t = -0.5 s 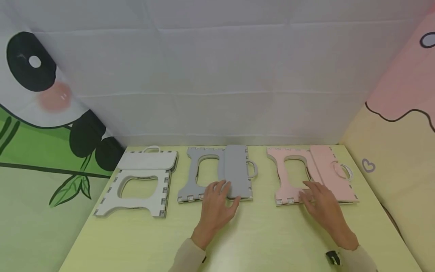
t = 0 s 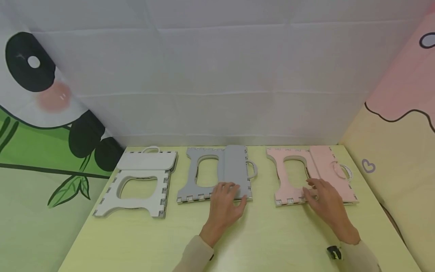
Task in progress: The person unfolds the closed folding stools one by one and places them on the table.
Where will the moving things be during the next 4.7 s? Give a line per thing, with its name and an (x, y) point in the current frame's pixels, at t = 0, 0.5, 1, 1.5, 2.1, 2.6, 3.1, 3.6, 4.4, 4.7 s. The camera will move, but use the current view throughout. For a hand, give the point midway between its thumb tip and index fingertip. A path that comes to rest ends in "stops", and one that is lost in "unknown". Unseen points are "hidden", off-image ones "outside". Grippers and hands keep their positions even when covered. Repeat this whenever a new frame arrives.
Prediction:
left hand: (236, 191) (248, 191) (259, 188) (267, 187) (280, 190) (286, 189) (291, 191) (294, 192) (299, 196) (298, 197)
right hand: (299, 186) (306, 183) (315, 178) (324, 175) (334, 172) (338, 171) stops

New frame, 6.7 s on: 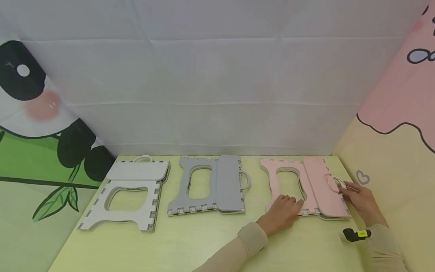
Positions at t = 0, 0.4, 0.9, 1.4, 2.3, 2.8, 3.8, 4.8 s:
pink folding stool: (308, 186) (309, 187) (309, 188) (310, 187) (313, 186) (315, 186) (316, 185) (317, 182)
right hand: (333, 185) (335, 184) (337, 184) (340, 184) (346, 179) (348, 178) (351, 173) (353, 168)

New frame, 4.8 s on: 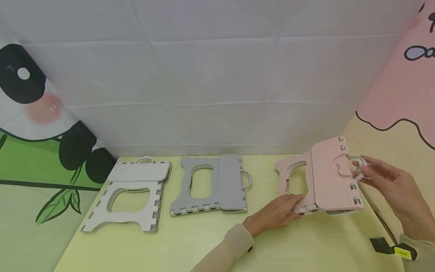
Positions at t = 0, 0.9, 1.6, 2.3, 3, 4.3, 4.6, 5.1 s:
right hand: (353, 164) (350, 158) (346, 154) (342, 151) (337, 148) (329, 148) (329, 150) (331, 158)

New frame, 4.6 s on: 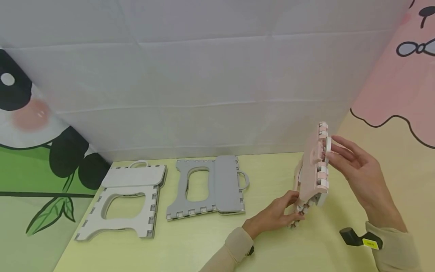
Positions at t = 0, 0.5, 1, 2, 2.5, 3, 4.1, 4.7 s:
right hand: (325, 148) (327, 157) (323, 168) (316, 187) (312, 194) (306, 200) (300, 202) (299, 203)

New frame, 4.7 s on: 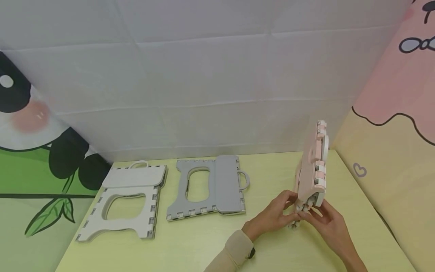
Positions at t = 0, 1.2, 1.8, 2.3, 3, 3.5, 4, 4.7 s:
left hand: (294, 206) (293, 206) (291, 206) (290, 206) (288, 205) (286, 205) (285, 204) (284, 203)
right hand: (300, 203) (303, 206) (307, 206) (310, 207) (315, 211) (318, 211) (320, 211) (323, 212)

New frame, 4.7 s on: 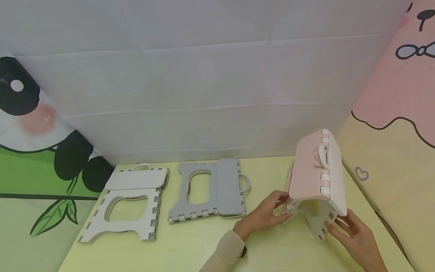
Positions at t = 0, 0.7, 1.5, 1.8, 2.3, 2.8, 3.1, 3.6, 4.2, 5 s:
right hand: (323, 215) (325, 217) (327, 217) (329, 218) (331, 219) stops

